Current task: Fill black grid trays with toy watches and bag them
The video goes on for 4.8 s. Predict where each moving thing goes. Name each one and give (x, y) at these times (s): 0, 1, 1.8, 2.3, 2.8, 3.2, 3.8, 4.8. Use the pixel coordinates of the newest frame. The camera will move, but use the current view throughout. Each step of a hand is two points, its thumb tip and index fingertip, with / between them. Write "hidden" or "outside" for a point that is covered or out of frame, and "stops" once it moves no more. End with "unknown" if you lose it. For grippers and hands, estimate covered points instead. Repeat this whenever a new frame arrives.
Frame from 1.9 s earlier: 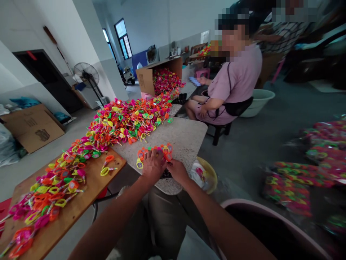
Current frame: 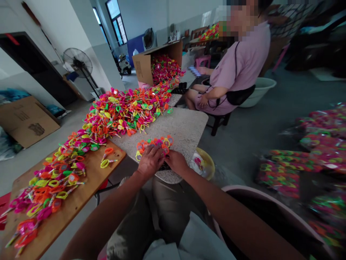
yellow toy watch: (105, 163) (102, 165) (183, 152) (168, 151) (166, 153) stops
orange toy watch: (109, 151) (109, 151) (109, 151) (109, 151) (109, 151) (108, 153) (156, 168) (173, 147)
left hand: (163, 157)/(165, 151) (103, 169)/(101, 164) (137, 163)/(133, 155) (143, 165)/(142, 163) (128, 163)/(130, 160) (104, 163)/(101, 160) (146, 180)/(144, 179) (144, 165)/(143, 164)
right hand: (164, 157)/(162, 155) (158, 172)/(154, 171) (176, 161)/(175, 162) (166, 159)/(168, 161) (167, 163)/(168, 160) (168, 170)/(167, 168) (157, 185)/(156, 180) (170, 156)/(170, 158)

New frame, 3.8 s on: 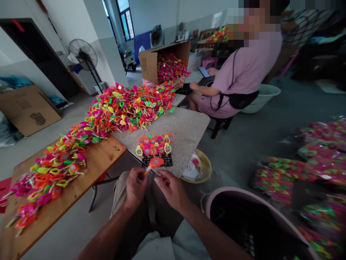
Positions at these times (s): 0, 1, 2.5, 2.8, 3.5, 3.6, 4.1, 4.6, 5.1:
orange toy watch: (156, 162) (174, 145) stops
orange toy watch: hidden hidden hidden hidden (133, 179) (142, 180) (156, 152) (152, 155) (151, 157)
left hand: (146, 173)/(144, 172) (144, 160)/(143, 159) (91, 166)/(89, 157) unknown
right hand: (157, 179)/(155, 174) (170, 154)/(170, 155) (172, 162)/(172, 158) (173, 161)/(172, 158) (150, 178)/(147, 170) (149, 181)/(145, 179) (152, 163)/(153, 162) (148, 164)/(150, 165) (148, 167)/(150, 166)

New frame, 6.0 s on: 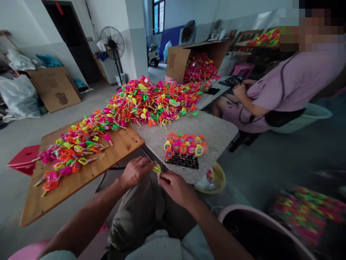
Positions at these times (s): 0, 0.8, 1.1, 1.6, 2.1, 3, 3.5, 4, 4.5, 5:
yellow toy watch: (157, 169) (178, 153) (176, 153) (173, 152) stops
pink toy watch: (108, 138) (108, 138) (108, 138) (108, 138) (108, 138) (108, 138) (111, 135) (178, 160) (183, 155) (179, 155)
left hand: (150, 169)/(155, 164) (170, 155)/(170, 147) (169, 155)/(169, 148) (170, 156)/(168, 150) (169, 156)/(169, 149) (105, 146)/(104, 141) (115, 140)/(113, 139) (176, 170)/(179, 169) (173, 157)/(173, 146) (173, 158)/(173, 147)
right hand: (159, 178)/(159, 182) (171, 155)/(169, 160) (170, 157)/(170, 156) (170, 158)/(168, 157) (169, 158)/(169, 158) (173, 172)/(173, 169) (171, 177)/(168, 175) (173, 172)/(170, 172) (175, 161)/(174, 162) (174, 161)/(175, 162)

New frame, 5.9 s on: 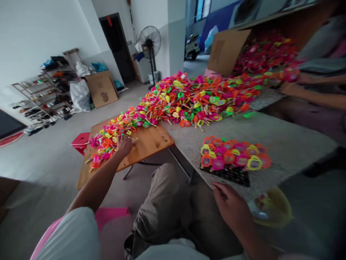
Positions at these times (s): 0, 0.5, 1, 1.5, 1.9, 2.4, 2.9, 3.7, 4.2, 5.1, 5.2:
orange toy watch: hidden hidden (246, 175) (230, 164) (232, 165) (224, 161) (225, 158) stops
yellow toy watch: hidden hidden hidden hidden hidden hidden hidden hidden (145, 134) (251, 172) (242, 168)
right hand: (214, 187)/(211, 184) (204, 191)/(201, 184) (229, 178)/(227, 177) (219, 168)/(216, 163) (219, 168)/(216, 167) (216, 168)/(213, 167) (218, 172)/(216, 166) (219, 190)/(217, 185) (213, 186)/(211, 184) (232, 178)/(228, 180) (226, 173)/(223, 173)

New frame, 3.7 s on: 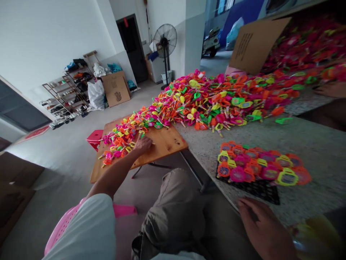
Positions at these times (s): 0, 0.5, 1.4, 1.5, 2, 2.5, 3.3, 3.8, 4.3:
yellow toy watch: hidden (158, 136) (291, 193) (277, 186) (259, 181) stops
green toy watch: hidden (144, 136) (144, 136) (144, 136) (144, 136) (144, 136) (180, 144) (267, 205) (290, 185)
left hand: (150, 143)/(151, 144) (164, 136)/(165, 133) (238, 180)/(253, 168) (244, 181)/(256, 166) (243, 182)/(255, 169) (164, 145)/(167, 140) (175, 152)/(180, 150) (248, 208)/(260, 211) (264, 186)/(275, 174)
right hand: (242, 207)/(239, 200) (235, 202)/(232, 198) (260, 195)/(254, 196) (252, 188)/(247, 188) (242, 185)/(243, 186) (253, 204)/(252, 197) (242, 207)/(233, 199) (251, 222)/(248, 230) (267, 188)/(260, 192)

